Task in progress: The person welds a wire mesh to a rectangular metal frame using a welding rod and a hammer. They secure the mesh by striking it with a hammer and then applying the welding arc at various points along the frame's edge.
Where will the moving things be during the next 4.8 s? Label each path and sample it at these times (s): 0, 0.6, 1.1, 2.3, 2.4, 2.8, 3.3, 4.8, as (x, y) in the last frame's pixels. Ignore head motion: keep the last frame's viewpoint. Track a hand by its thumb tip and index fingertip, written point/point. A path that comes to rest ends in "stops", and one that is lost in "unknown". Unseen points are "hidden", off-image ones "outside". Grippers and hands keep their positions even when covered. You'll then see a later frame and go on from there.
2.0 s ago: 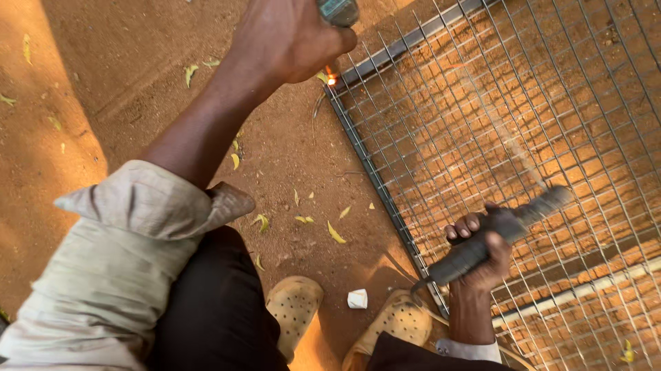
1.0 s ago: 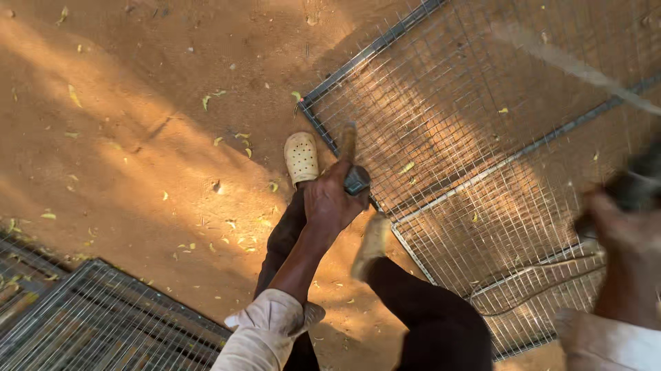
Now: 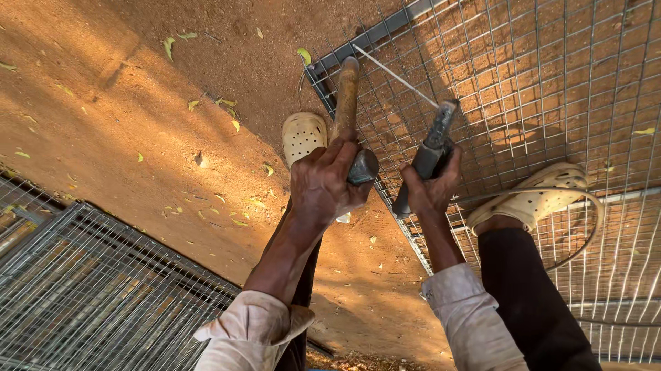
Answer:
hammer with wooden handle: (349, 134) (348, 139) (349, 131) (375, 120) (401, 120) (434, 109) (435, 102) (505, 74)
black electrode holder with welding rod: (429, 157) (430, 155) (439, 149) (464, 151) (489, 148) (494, 133) (494, 131) (562, 118)
left hand: (363, 166)/(356, 148) (364, 169)/(352, 150) (370, 163)/(356, 145) (401, 150)/(389, 131) (419, 152)/(409, 129) (451, 142)/(443, 118) (453, 135)/(442, 108) (516, 121)/(515, 77)
right hand: (406, 166)/(436, 145) (406, 163)/(435, 138) (420, 159)/(435, 139) (437, 156)/(468, 134) (457, 153)/(490, 134) (465, 143)/(500, 121) (469, 139)/(492, 118) (523, 123)/(559, 103)

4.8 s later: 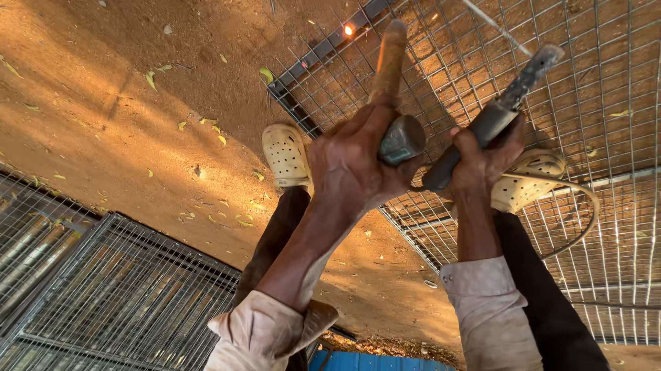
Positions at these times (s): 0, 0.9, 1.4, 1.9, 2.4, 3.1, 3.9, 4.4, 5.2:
hammer with wooden handle: (389, 103) (438, 71) (445, 67) (445, 65) (456, 62) (556, 36) (571, 24) (583, 18) (599, 0)
black electrode holder with welding rod: (491, 122) (506, 102) (509, 99) (506, 101) (505, 98) (580, 68) (596, 57) (601, 53) outside
left hand: (408, 143)/(396, 106) (457, 112)/(445, 61) (472, 111)/(454, 68) (478, 110)/(456, 67) (490, 106)/(462, 71) (580, 85)/(559, 51) (596, 86)/(578, 39) (615, 82)/(594, 26) (612, 22)/outside
right hand: (454, 129)/(488, 107) (476, 118)/(504, 91) (480, 116)/(506, 93) (476, 114)/(506, 91) (476, 114)/(509, 88) (547, 86)/(581, 60) (555, 63)/(586, 47) (563, 57)/(598, 45) outside

